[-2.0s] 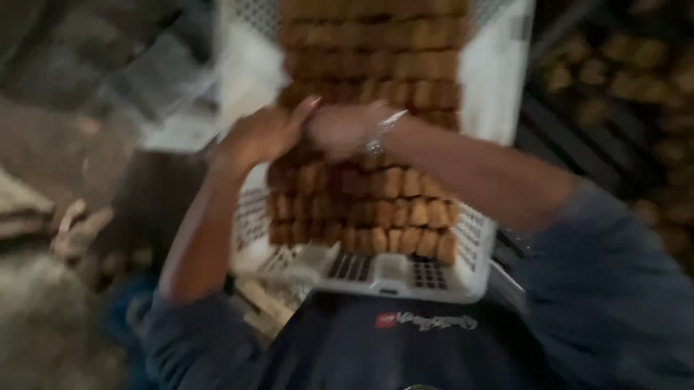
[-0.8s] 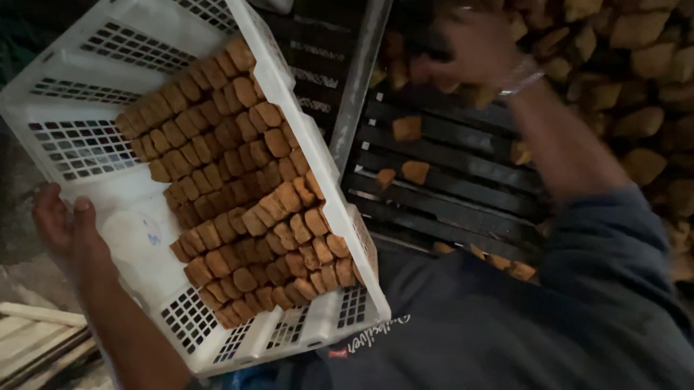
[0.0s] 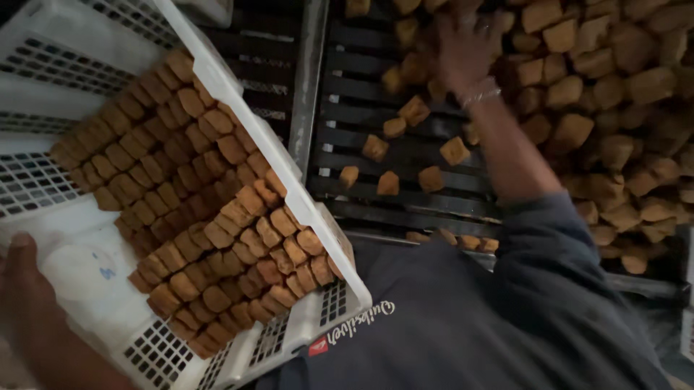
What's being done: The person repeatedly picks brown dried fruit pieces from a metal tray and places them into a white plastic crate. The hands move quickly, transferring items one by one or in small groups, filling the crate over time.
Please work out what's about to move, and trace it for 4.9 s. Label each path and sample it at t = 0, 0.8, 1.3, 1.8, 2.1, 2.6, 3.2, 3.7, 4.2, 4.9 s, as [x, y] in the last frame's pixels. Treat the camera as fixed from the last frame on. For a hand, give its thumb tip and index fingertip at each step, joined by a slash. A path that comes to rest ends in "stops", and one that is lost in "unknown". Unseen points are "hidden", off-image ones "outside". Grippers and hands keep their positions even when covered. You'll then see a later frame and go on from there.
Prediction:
first bunch of brown fried cubes: hidden [486, 109] [450, 147] [490, 59] [470, 47] [416, 80] [414, 44] [168, 157] [193, 166] hidden
right hand: [427, 45]/[442, 12] [477, 125]/[487, 106] [438, 153]/[457, 130] [465, 73]/[495, 50] [456, 87]/[466, 48] [411, 110]/[415, 71] [400, 80]/[422, 36] [208, 157]/[170, 165] [231, 154]/[236, 134] [286, 46]/[261, 20]

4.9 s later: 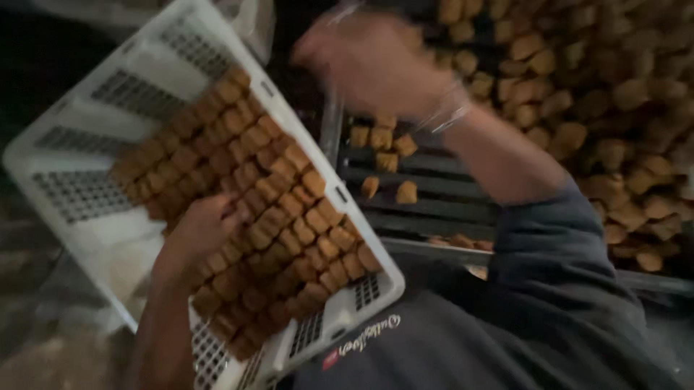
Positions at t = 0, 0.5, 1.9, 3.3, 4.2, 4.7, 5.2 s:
second bunch of brown fried cubes: hidden [489, 77] [379, 88] [158, 244] hidden hidden hidden
third bunch of brown fried cubes: hidden hidden hidden hidden hidden [467, 64] [461, 86]
left hand: [248, 212]/[244, 206] [248, 210]/[239, 194] [247, 213]/[239, 201] [103, 251]/[110, 241] [143, 253]/[135, 246] [62, 227]/[61, 223] [63, 206]/[66, 204]
right hand: [325, 77]/[307, 57] [482, 80]/[489, 66] [394, 121]/[381, 96] [195, 236]/[179, 235] [204, 161]/[187, 158] [467, 82]/[462, 57] [460, 102]/[473, 67]

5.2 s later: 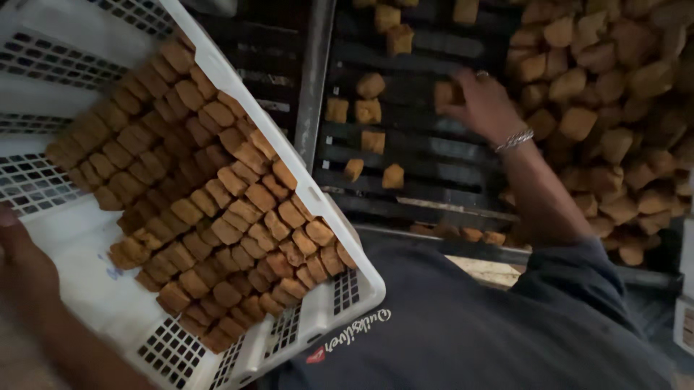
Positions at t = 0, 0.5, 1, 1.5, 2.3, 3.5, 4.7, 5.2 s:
third bunch of brown fried cubes: [447, 95] [471, 18] outside outside outside [163, 186] hidden hidden
fourth bunch of brown fried cubes: hidden hidden hidden hidden hidden hidden [364, 153] [408, 155]
left hand: [6, 218]/[12, 213] [29, 223]/[30, 217] [40, 226]/[37, 222] [33, 224]/[34, 225] [9, 214]/[2, 212] [130, 184]/[152, 196] [178, 190]/[171, 174] [182, 187]/[176, 171]
right hand: [445, 112]/[460, 77] [467, 27]/[480, 6] outside [391, 24]/outside [358, 18]/outside [199, 163]/[199, 157] [379, 160]/[373, 149] [407, 168]/[400, 153]

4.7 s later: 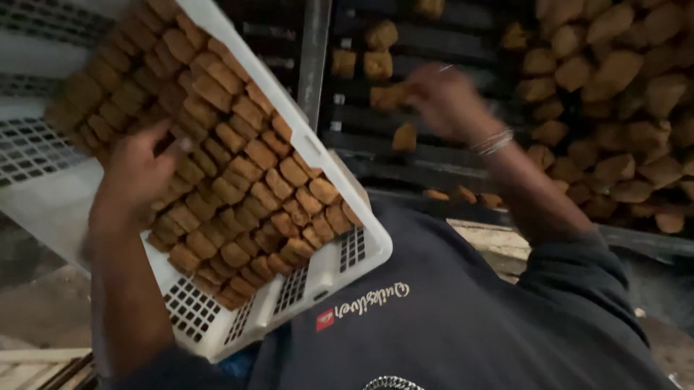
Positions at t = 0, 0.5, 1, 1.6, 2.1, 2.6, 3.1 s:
fourth bunch of brown fried cubes: [393, 96] [441, 99] [384, 78] outside outside [359, 50] [377, 28]
left hand: [193, 136]/[182, 119] [197, 134]/[188, 116] [197, 138]/[187, 117] [195, 138]/[185, 120] [202, 143]/[187, 127] [195, 145]/[187, 131] [140, 136]/[129, 114]
right hand: [410, 105]/[403, 91] [439, 114]/[432, 97] [384, 100]/[379, 75] [423, 15]/outside [367, 34]/[358, 4] [351, 71]/[351, 45] [358, 60]/[354, 30]

